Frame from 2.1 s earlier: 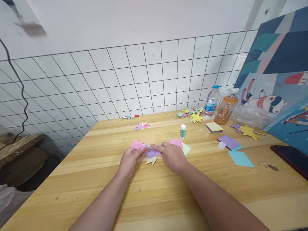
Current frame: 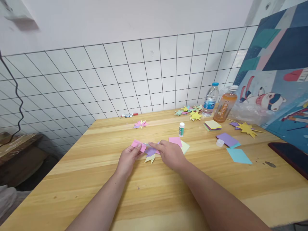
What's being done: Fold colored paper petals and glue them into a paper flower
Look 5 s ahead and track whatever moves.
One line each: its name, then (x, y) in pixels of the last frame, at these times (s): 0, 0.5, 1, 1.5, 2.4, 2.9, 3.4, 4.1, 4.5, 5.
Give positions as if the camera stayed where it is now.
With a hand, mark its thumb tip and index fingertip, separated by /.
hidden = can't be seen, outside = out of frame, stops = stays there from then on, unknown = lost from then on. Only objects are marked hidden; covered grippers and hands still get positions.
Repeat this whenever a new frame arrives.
pink paper petal piece: (140, 146) (140, 146) (141, 147) (142, 148) (144, 150) (145, 150) (145, 151) stops

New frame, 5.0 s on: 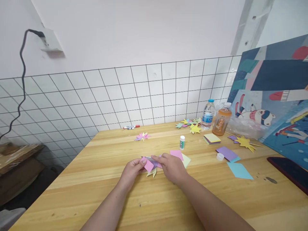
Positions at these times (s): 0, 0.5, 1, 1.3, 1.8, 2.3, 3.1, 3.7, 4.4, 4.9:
pink paper petal piece: (149, 166) (148, 166) (147, 167) (146, 167) (148, 168) (148, 168) (151, 168) (149, 169) (152, 172) (152, 173)
small pink paper offcut: hidden hidden hidden hidden (145, 161) (144, 161) (136, 163) (131, 164) stops
silver utility knife: (153, 160) (153, 159) (152, 156) (161, 152) (170, 158) (181, 165) stops
left hand: (147, 160)/(150, 162) (148, 160)/(151, 162) (148, 161)/(149, 164) (147, 161)/(148, 164) (149, 161)/(148, 165) (149, 161)/(147, 165) (140, 156)/(140, 155) (152, 163)/(151, 165) (154, 166)/(154, 167) (154, 166)/(153, 169)
right hand: (161, 162)/(152, 156) (162, 162)/(153, 156) (163, 160)/(154, 154) (169, 155)/(163, 151) (160, 158)/(157, 160) (154, 165)/(154, 170) (158, 163)/(153, 162) (157, 159)/(153, 160) (156, 166)/(155, 167) (156, 166)/(154, 166)

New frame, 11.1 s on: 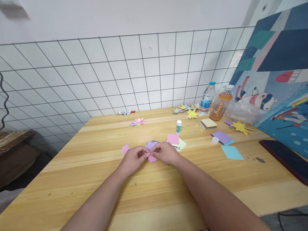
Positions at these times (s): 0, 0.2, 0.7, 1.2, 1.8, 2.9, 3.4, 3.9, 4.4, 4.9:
pink paper petal piece: (152, 157) (152, 157) (150, 155) (151, 155) (149, 155) (145, 149) (145, 149) (143, 146) (143, 146) (146, 147)
white and green glue stick: (179, 127) (179, 127) (179, 127) (179, 127) (179, 127) (179, 127) (178, 127) (164, 138) (166, 133) (155, 150)
left hand: (150, 154)/(150, 155) (150, 153)/(150, 156) (149, 155)/(150, 156) (149, 155)/(150, 157) (149, 155)/(150, 157) (147, 149)/(146, 152) (147, 148)/(147, 151) (144, 145)/(144, 148) (145, 146)/(144, 149) (147, 146)/(146, 151)
right hand: (152, 154)/(151, 155) (151, 154)/(151, 155) (152, 154)/(151, 155) (152, 154)/(151, 154) (152, 154)/(149, 152) (188, 130)/(203, 119) (178, 132)/(183, 120) (172, 133)/(172, 127) (164, 136)/(163, 132) (153, 150)/(152, 150)

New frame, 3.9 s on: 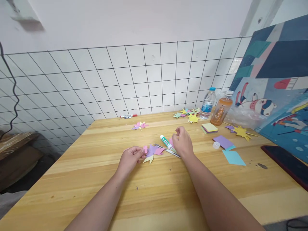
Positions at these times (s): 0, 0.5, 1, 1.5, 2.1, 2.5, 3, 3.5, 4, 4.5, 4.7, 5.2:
white and green glue stick: (166, 142) (168, 137) (157, 154) (156, 155) (162, 148) (158, 153) (158, 153) (177, 129) (182, 131) stops
left hand: (147, 149)/(146, 152) (147, 150)/(147, 152) (149, 150)/(148, 155) (150, 151)/(151, 155) (151, 152)/(153, 154) (151, 152)/(153, 152) (147, 148)/(149, 151) (146, 147)/(147, 147) (145, 149)/(146, 150) (145, 148)/(145, 147) stops
right hand: (174, 137)/(174, 131) (166, 139)/(165, 136) (155, 154)/(154, 153) (155, 155)/(154, 154) (160, 148)/(159, 147) (156, 153)/(155, 152) (157, 151)/(156, 150) (175, 132)/(176, 129) (182, 133)/(183, 131) (164, 142)/(163, 139) (147, 157)/(148, 154) (151, 151)/(150, 153)

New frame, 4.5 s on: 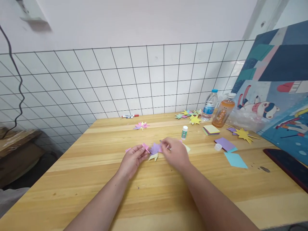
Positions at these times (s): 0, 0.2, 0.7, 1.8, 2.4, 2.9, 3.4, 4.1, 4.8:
right hand: (165, 143)/(165, 140) (148, 157)/(150, 154) (153, 151)/(151, 153) (148, 151)/(150, 152) (151, 150)/(151, 153) (149, 149)/(151, 154) (152, 147)/(150, 149) (149, 153)/(149, 153) (151, 151)/(148, 153)

